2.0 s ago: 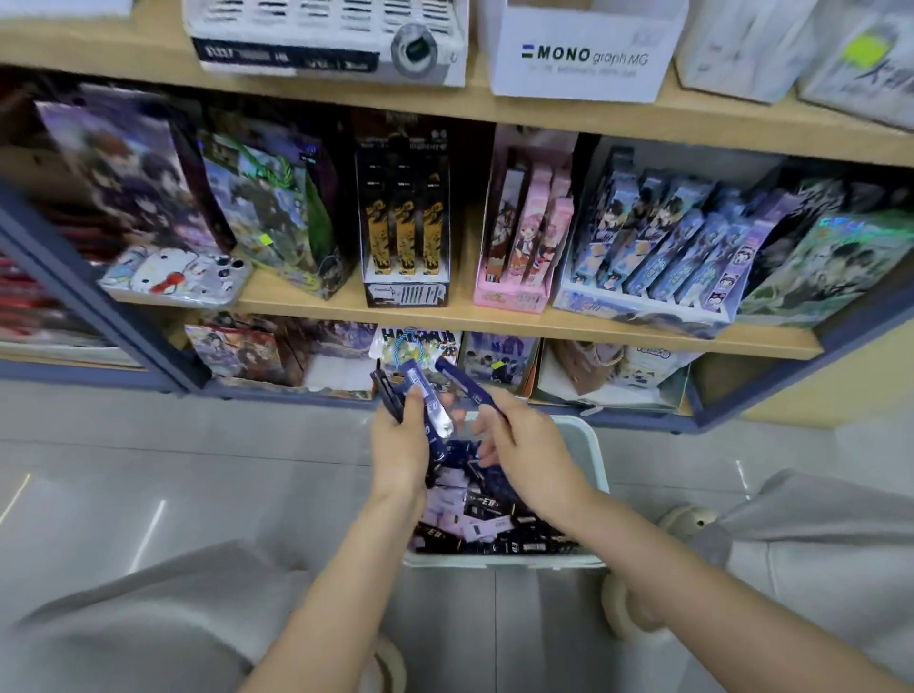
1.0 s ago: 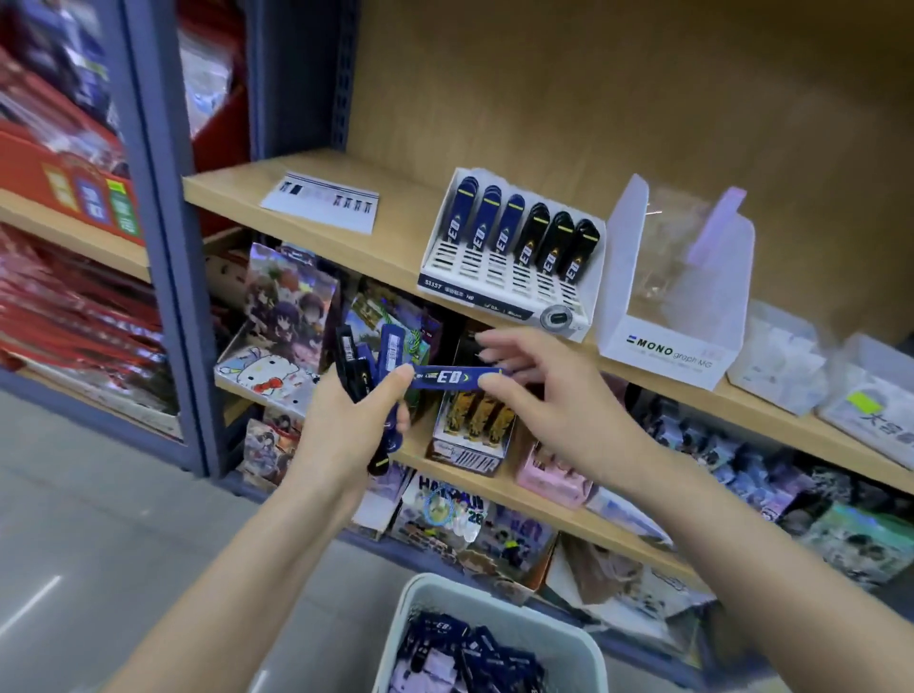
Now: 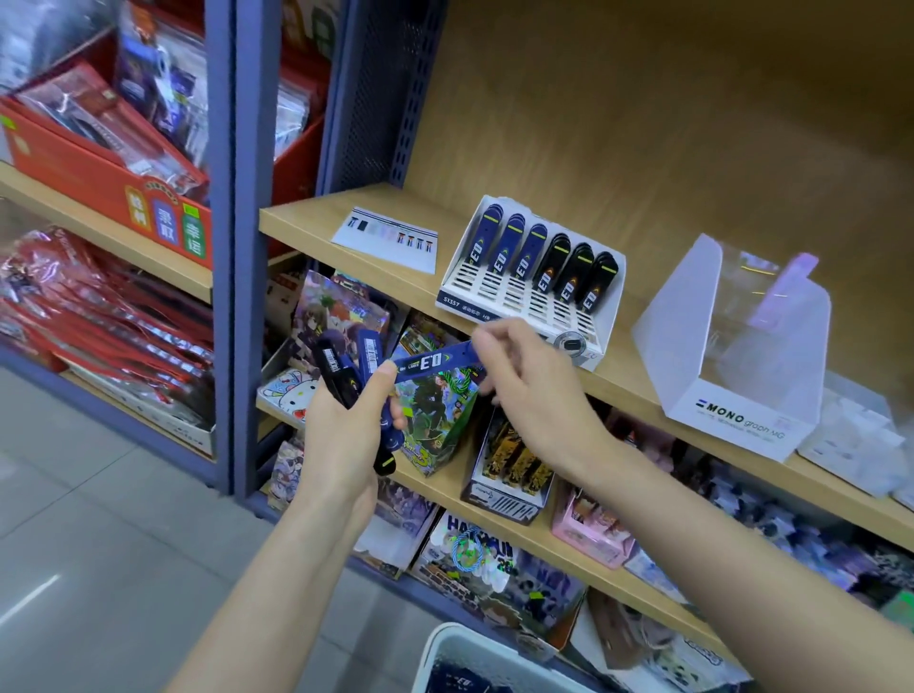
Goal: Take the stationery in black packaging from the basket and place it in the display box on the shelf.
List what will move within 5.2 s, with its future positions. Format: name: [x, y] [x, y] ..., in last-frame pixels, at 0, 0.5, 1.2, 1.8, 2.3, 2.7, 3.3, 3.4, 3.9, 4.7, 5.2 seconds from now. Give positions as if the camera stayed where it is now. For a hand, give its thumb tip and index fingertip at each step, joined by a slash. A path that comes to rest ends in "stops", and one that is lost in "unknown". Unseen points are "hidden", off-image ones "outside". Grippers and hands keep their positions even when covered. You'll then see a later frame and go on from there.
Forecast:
blue pencil lead case: [434, 361] [557, 247] [531, 251] stops
blue pencil lead case: [371, 364] [422, 368] [428, 373] [447, 373] [482, 356] [469, 393] [527, 281] [535, 242] [494, 239] [480, 241] [482, 240]
black pencil lead case: [333, 372] [387, 379] [397, 383] [397, 380] [402, 382] [373, 381] [388, 373] [383, 376] [361, 387] [365, 382] [370, 381]
left hand: [388, 360]/[386, 367] [428, 367]/[439, 395] [440, 372]/[438, 397] [449, 374]/[456, 401] [438, 364]/[460, 393] [425, 379]/[428, 393] [414, 364]/[425, 404] [408, 371]/[418, 409] [401, 380]/[414, 409] [396, 381]/[429, 399] [404, 371]/[413, 387]
right hand: [473, 337]/[464, 342] [582, 231]/[576, 231] [542, 229]/[541, 224] [528, 250]/[515, 252] [513, 339]/[516, 337] [500, 416]/[496, 404] [516, 273]/[532, 263] [538, 230]/[544, 224] [507, 214]/[495, 219] [483, 221]/[484, 214] [505, 231]/[490, 202]

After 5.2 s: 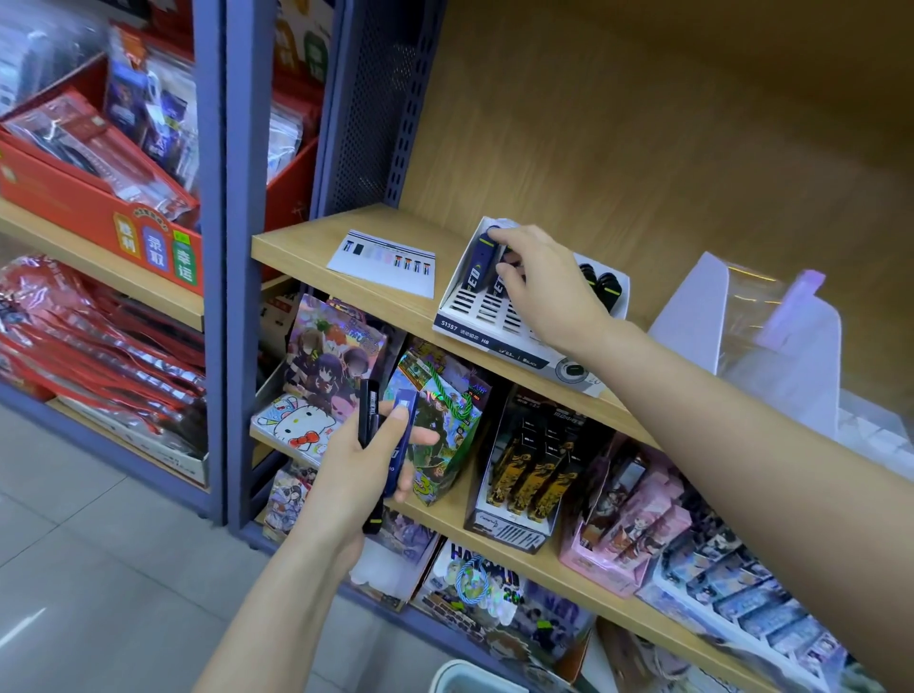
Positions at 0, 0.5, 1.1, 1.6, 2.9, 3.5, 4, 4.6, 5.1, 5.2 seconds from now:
blue pencil lead case: [398, 440] [421, 423] [428, 435] [445, 453] [505, 272] stops
black pencil lead case: hidden hidden hidden hidden hidden [376, 414] [387, 459] [450, 420] [496, 474] [491, 483]
black pencil lead case: [368, 414] [383, 415] [349, 413] [367, 408] [373, 406] [367, 405] [363, 406] [403, 421] [452, 443] [451, 445]
left hand: [405, 403]/[414, 419] [425, 415]/[436, 399] [388, 409]/[403, 400] [407, 405]/[415, 397] [393, 410]/[381, 430] [390, 413]/[379, 428] [386, 400]/[405, 421] [423, 410]/[437, 442] [473, 434]/[466, 472] [472, 428]/[470, 473]
right hand: [506, 255]/[490, 225] [453, 347]/[446, 338] [466, 450]/[435, 444] [429, 449]/[424, 442] [502, 255]/[498, 247] [499, 251]/[487, 222] [473, 300]/[470, 279] [477, 383]/[468, 381] [479, 480]/[482, 446] [475, 487]/[485, 475]

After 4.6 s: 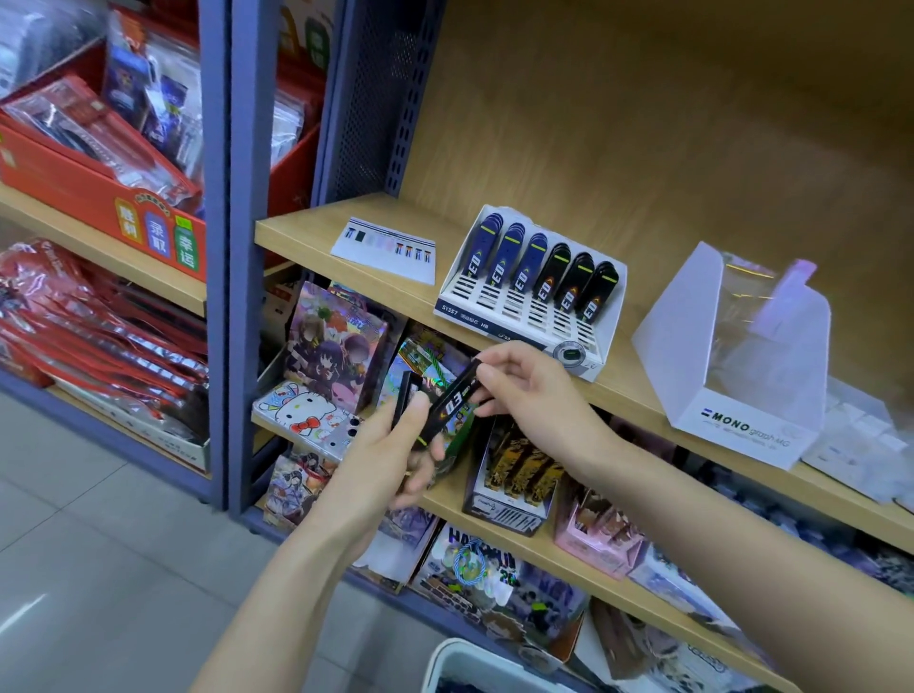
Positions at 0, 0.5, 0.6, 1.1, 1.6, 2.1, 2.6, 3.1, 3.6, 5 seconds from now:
black pencil lead case: [451, 402] [496, 454] [491, 463] [582, 262] [562, 272] [551, 276] stops
black pencil lead case: [406, 402] [453, 424] [453, 426] [428, 410] [431, 407] [438, 411] [454, 412] [504, 444] [534, 439] [578, 287]
left hand: [426, 390]/[439, 422] [473, 415]/[467, 451] [473, 409]/[471, 453] [413, 388]/[439, 426] [411, 389]/[437, 424] [423, 393]/[442, 428] [439, 397]/[478, 410] [483, 424]/[479, 467] [534, 435]/[539, 412] [518, 357]/[514, 332]
right hand: [478, 366]/[469, 364] [479, 459]/[482, 427] [475, 465]/[485, 455] [598, 240]/[591, 243] [574, 255]/[572, 238] [563, 264]/[555, 246] [519, 347]/[503, 328] [532, 426]/[542, 427] [537, 466]/[545, 443] [589, 268]/[599, 258]

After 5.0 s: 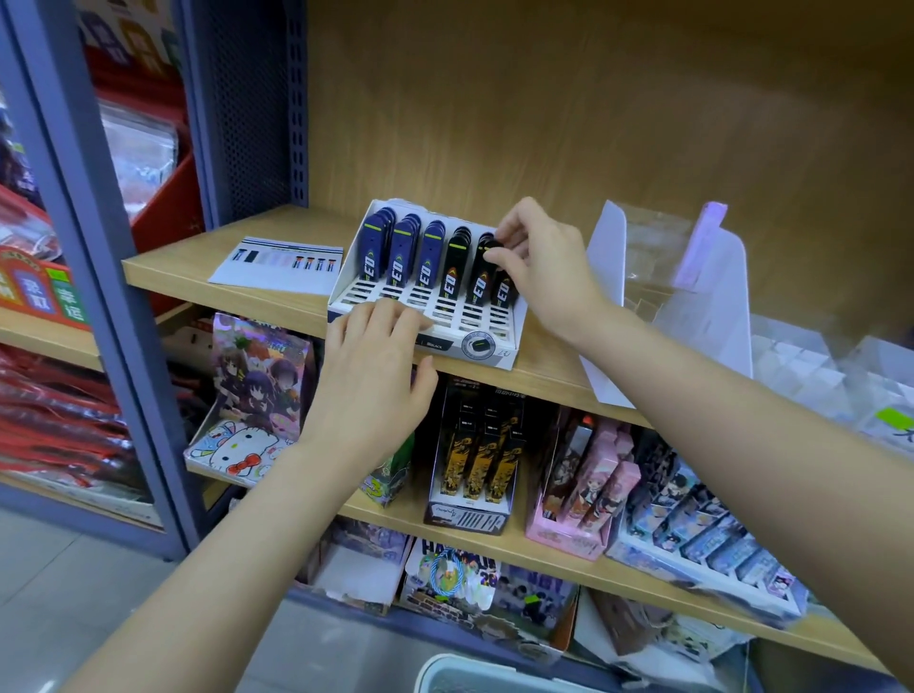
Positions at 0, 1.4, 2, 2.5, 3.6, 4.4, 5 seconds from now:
left hand: [423, 358]/[418, 332] [423, 500]/[418, 485] outside outside outside outside outside
right hand: [489, 249]/[496, 237] [508, 450]/[500, 432] outside outside outside outside outside

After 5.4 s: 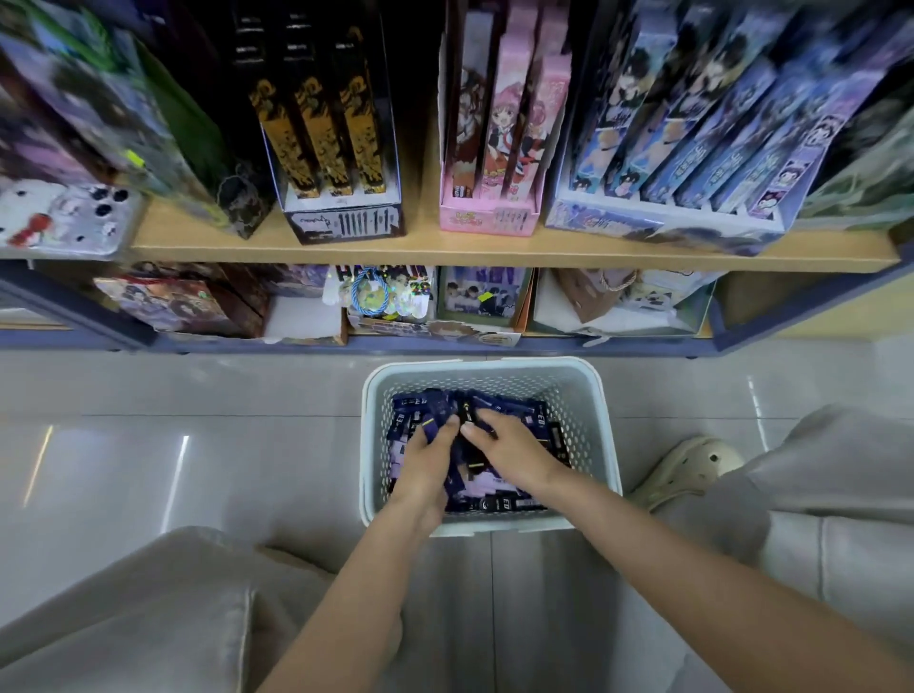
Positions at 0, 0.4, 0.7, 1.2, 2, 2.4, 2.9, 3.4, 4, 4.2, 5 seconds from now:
blue pencil lead case: hidden [454, 438] [521, 390] [425, 260] outside outside outside outside stops
black pencil lead case: hidden [418, 427] [376, 399] [211, 290] [24, 209] [32, 206] outside [29, 192] outside outside outside
blue pencil lead case: hidden hidden hidden hidden hidden hidden hidden [48, 287] [100, 249] [87, 241] [71, 222]
left hand: [457, 419]/[468, 421] [423, 400]/[439, 405] [356, 354]/[368, 365] [152, 206]/[174, 220] outside outside outside outside/[6, 124] [21, 167]/[85, 172] [13, 151]/[80, 155] outside/[19, 124]
right hand: [459, 423]/[461, 418] [442, 410]/[440, 403] [498, 325]/[464, 348] [353, 201]/[320, 227] unknown

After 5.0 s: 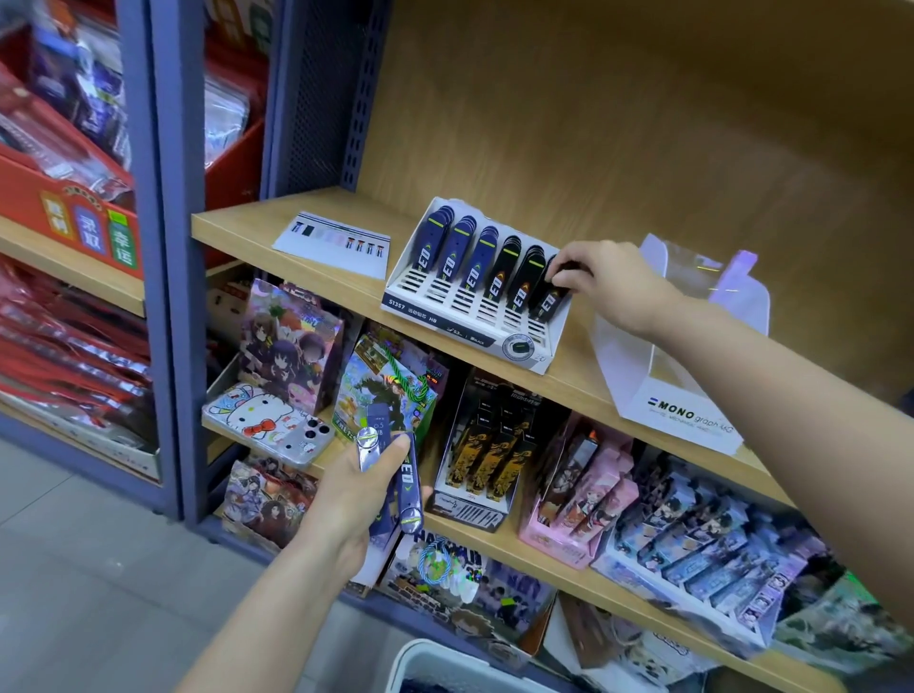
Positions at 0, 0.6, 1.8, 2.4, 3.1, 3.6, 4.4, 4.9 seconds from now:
blue pencil lead case: [408, 486] [409, 481] [569, 302] [489, 266] [476, 266] [480, 263] stops
blue pencil lead case: [381, 432] [382, 425] [424, 441] [404, 424] [398, 414] [402, 405] [491, 433] [769, 301]
blue pencil lead case: [368, 454] [368, 450] [401, 455] [375, 440] [367, 433] [369, 429] [415, 441] [550, 365]
left hand: [409, 435]/[415, 437] [406, 428]/[412, 434] [425, 438]/[434, 470] [404, 423]/[412, 429] [397, 417]/[402, 421] [401, 406]/[405, 407] [453, 425]/[466, 435] [557, 364]/[568, 364]
right hand: [560, 271]/[549, 277] [561, 270]/[550, 258] [598, 295]/[595, 292] [506, 240]/[502, 238] [478, 246]/[479, 237] [486, 241]/[483, 218] [520, 440]/[520, 428] [818, 290]/[801, 282]

